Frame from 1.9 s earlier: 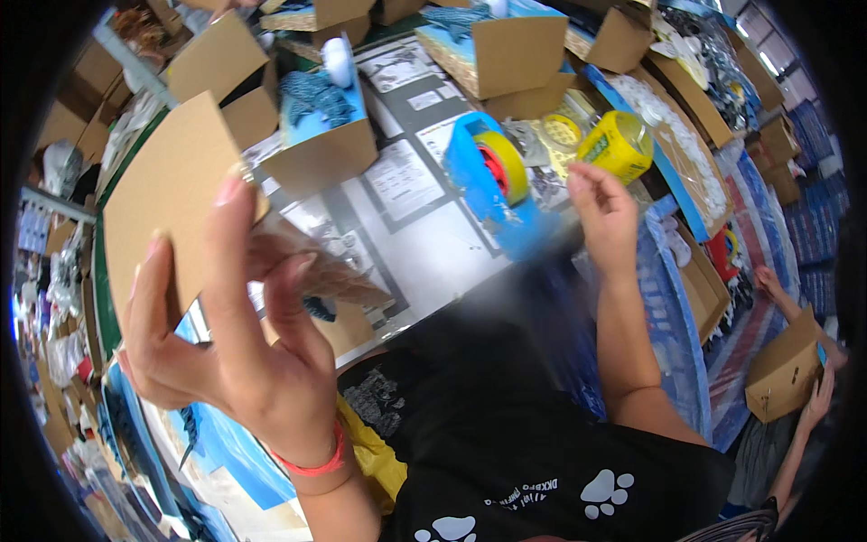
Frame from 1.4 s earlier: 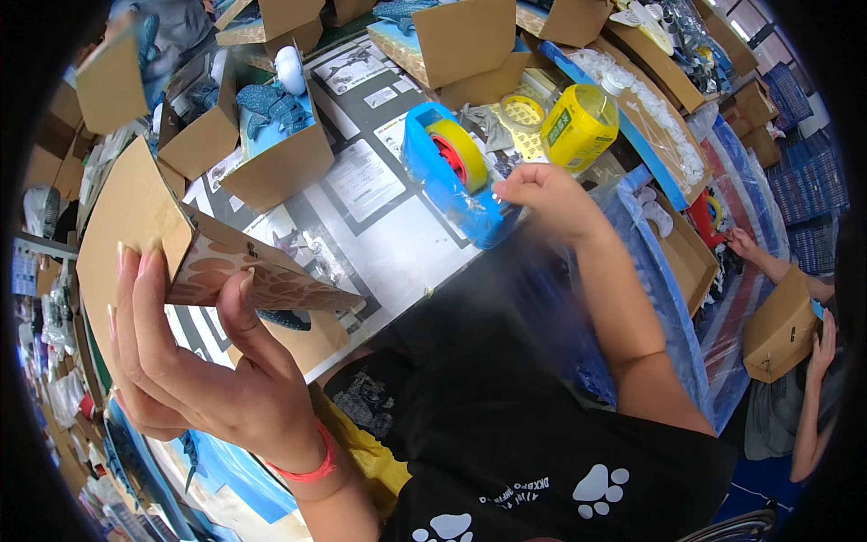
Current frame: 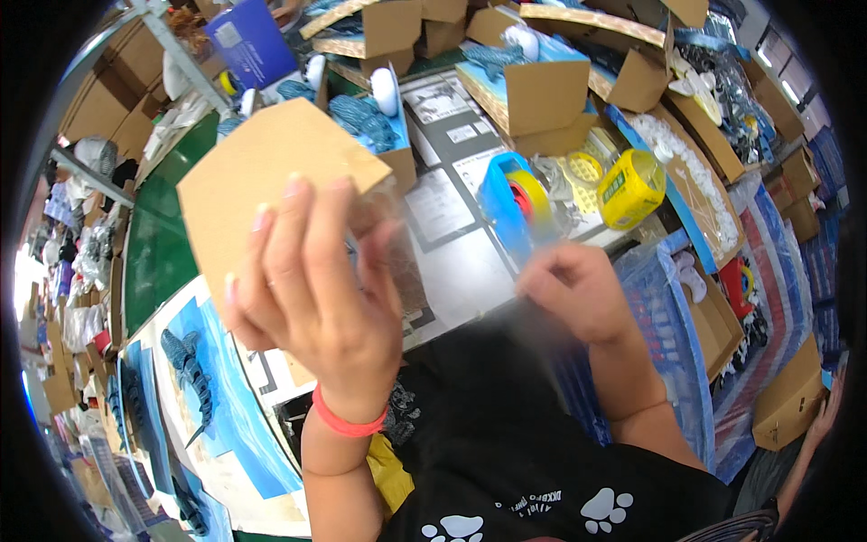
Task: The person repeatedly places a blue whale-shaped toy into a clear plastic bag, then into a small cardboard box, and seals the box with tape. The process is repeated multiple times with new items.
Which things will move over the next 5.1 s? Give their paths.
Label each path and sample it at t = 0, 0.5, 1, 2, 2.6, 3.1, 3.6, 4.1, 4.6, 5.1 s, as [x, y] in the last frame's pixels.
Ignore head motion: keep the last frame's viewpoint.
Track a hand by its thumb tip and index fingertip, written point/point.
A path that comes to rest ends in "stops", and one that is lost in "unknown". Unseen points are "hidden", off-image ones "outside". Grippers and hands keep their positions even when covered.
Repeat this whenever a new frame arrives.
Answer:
cardboard display insert with blue whale shark toy: [305, 217] [283, 232] [275, 230] [277, 231] [289, 233] [248, 252] [351, 208] [286, 312] [285, 303] [277, 290]
left hand: [387, 217]/[330, 186] [394, 203]/[353, 173] [382, 213]/[342, 181] [375, 226]/[351, 187] [370, 271]/[354, 195] [333, 279]/[273, 224] [402, 362]/[331, 329] [236, 405]/[204, 363] [282, 289]/[274, 247] [345, 329]/[293, 233]
right hand: [520, 283]/[516, 288] [398, 146]/[413, 186] [371, 139]/[393, 187] [371, 206]/[397, 236] [407, 206]/[453, 231] [376, 244]/[370, 186] [409, 103]/[401, 80] [423, 233]/[401, 239] [348, 269]/[334, 242] [323, 290]/[329, 242]

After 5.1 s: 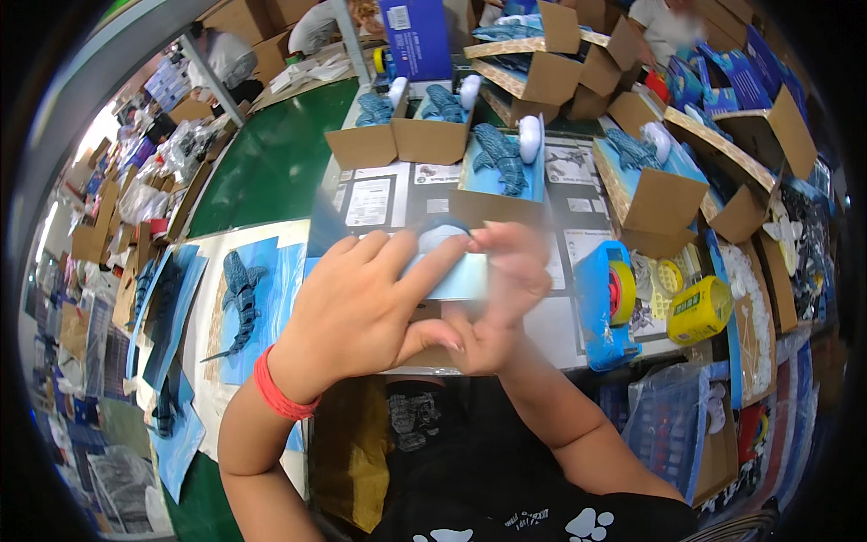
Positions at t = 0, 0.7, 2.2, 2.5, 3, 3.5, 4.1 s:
cardboard display insert with blue whale shark toy: [413, 278] [456, 270] [431, 289] [428, 288] [433, 284] [442, 288] [456, 283]
left hand: [461, 337]/[449, 238] [435, 289]/[425, 224] [449, 284]/[442, 239] [454, 292]/[447, 241] [452, 288]/[441, 239] [444, 265]/[495, 223] [431, 230]/[427, 195]
right hand: [445, 295]/[486, 263] [659, 329]/[658, 324] [496, 258]/[518, 269] [480, 268]/[516, 272] [475, 273]/[498, 274] [451, 328]/[493, 236] [628, 346]/[626, 340]

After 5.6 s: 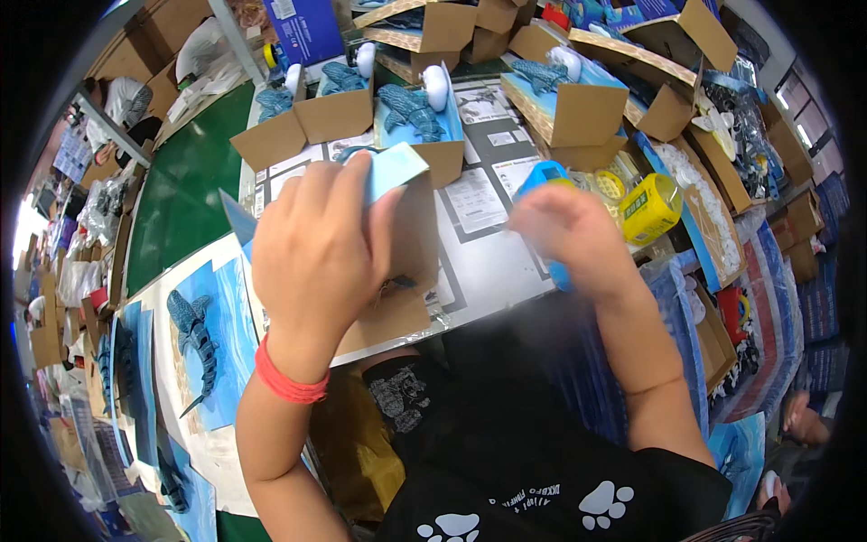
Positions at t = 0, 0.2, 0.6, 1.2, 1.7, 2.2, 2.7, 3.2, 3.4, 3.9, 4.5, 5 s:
cardboard display insert with blue whale shark toy: [386, 230] [365, 236] [345, 246] [366, 279] [368, 293] [385, 276] [349, 231] [350, 184] [373, 204] [399, 263] [406, 256] [410, 257]
left hand: [387, 193]/[363, 163] [393, 198]/[361, 161] [414, 201]/[372, 164] [383, 198]/[387, 168] [371, 198]/[386, 169] [373, 186]/[374, 168] [291, 329]/[210, 244] [323, 320]/[247, 222] [326, 345]/[273, 306] [372, 325]/[363, 312] [390, 332]/[387, 317] [390, 335]/[385, 304]
right hand: [519, 226]/[509, 228] [426, 180]/[421, 187] [422, 182]/[438, 189] [424, 186]/[420, 181] [411, 177]/[409, 171] [433, 188]/[412, 147] [450, 154]/[421, 129] [510, 111]/[504, 85] [497, 161]/[512, 117] [655, 338]/[657, 337] [684, 196]/[687, 199] [752, 264]/[746, 260]

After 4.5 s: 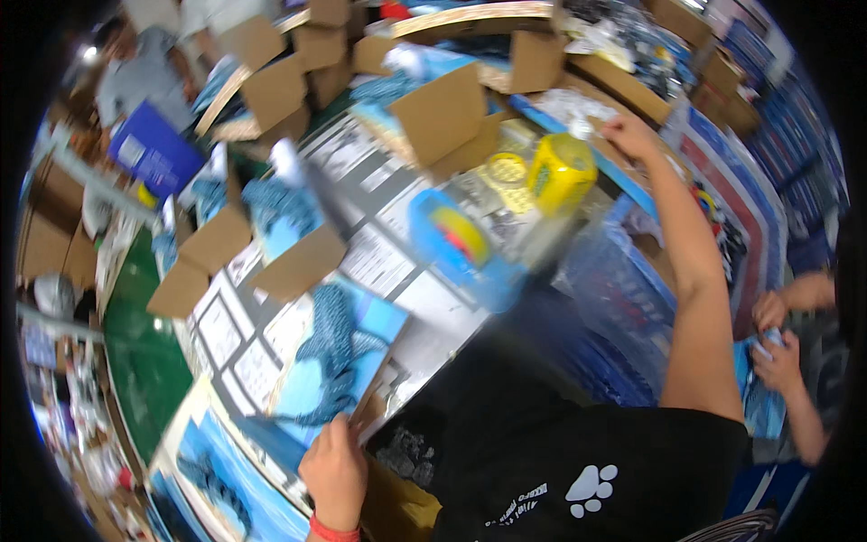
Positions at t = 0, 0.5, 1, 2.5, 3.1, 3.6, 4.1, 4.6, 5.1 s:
white toy remote control: hidden hidden [658, 237] [460, 371] [299, 422] [297, 384] [290, 373] [307, 361] [304, 316]
left hand: [354, 430]/[344, 420] [356, 431]/[336, 409] [355, 429]/[323, 415] [349, 368]/[386, 316] [310, 423]/[290, 372] [303, 373]/[305, 362] [295, 357]/[293, 345] [327, 362]/[327, 348] [335, 343]/[328, 338]
right hand: [601, 133]/[606, 133] [703, 174]/[694, 172] [633, 254]/[641, 263] [461, 367]/[460, 321] [331, 351]/[358, 335] [306, 340]/[270, 301] [308, 335]/[284, 327] [333, 376]/[306, 341] [354, 341]/[348, 332]

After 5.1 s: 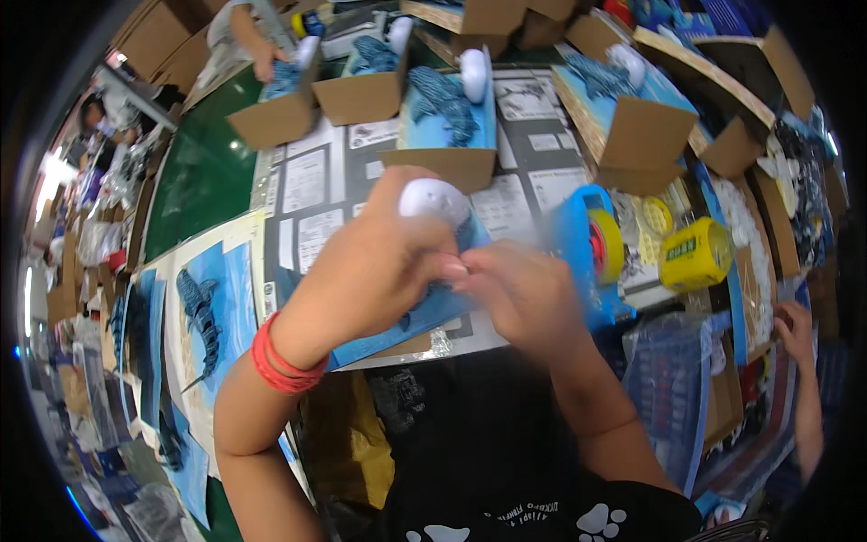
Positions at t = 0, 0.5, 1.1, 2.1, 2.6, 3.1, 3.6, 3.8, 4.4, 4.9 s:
white toy remote control: [433, 224] [484, 255] [482, 271] [496, 282] [496, 275] [500, 275] stops
left hand: [448, 269]/[443, 259] [498, 271]/[494, 218] [499, 269]/[493, 249] [518, 321]/[508, 262] [520, 313]/[510, 256] [524, 312]/[512, 255] [531, 309]/[516, 251] [536, 308]/[520, 250] [533, 312]/[518, 253] [525, 309]/[511, 252]
right hand: [464, 278]/[465, 266] [505, 315]/[506, 319] [494, 307]/[501, 307] [521, 288]/[498, 303] [515, 286]/[502, 296] [516, 287]/[517, 287] [519, 288]/[514, 293] [526, 287]/[515, 288] [526, 289]/[522, 290] [521, 278]/[514, 288]

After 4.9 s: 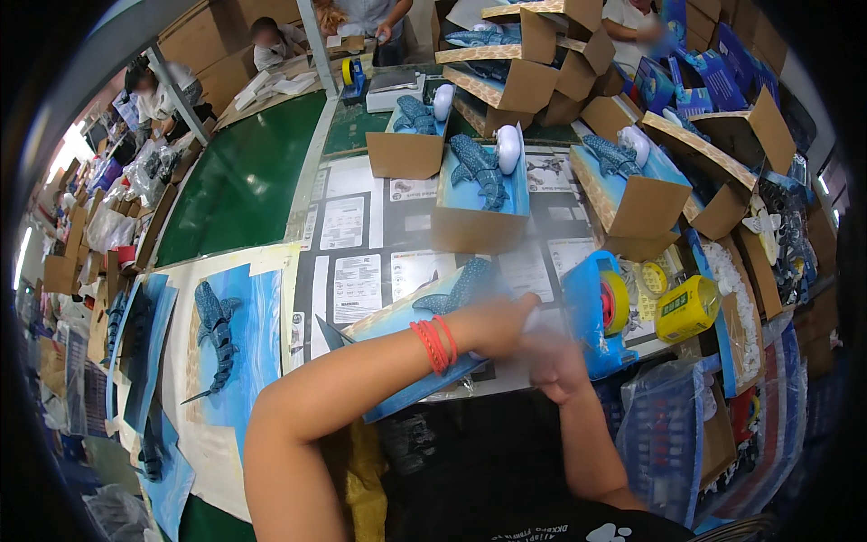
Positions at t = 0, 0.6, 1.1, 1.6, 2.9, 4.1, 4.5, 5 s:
white toy remote control: [528, 322] [531, 324] [518, 321] [517, 320] [507, 331] stops
left hand: [547, 352]/[533, 306] [546, 353]/[535, 307] [530, 344]/[528, 303] [533, 343]/[525, 301] [517, 384]/[499, 393] [540, 424]/[517, 429] [527, 424]/[509, 430] [505, 347]/[507, 303]
right hand: [540, 328]/[534, 337] [543, 330]/[536, 341] [525, 344]/[524, 336] [648, 368]/[640, 364] [521, 397]/[520, 385] [502, 448]/[532, 422] [507, 454]/[526, 437] [486, 379]/[491, 383]

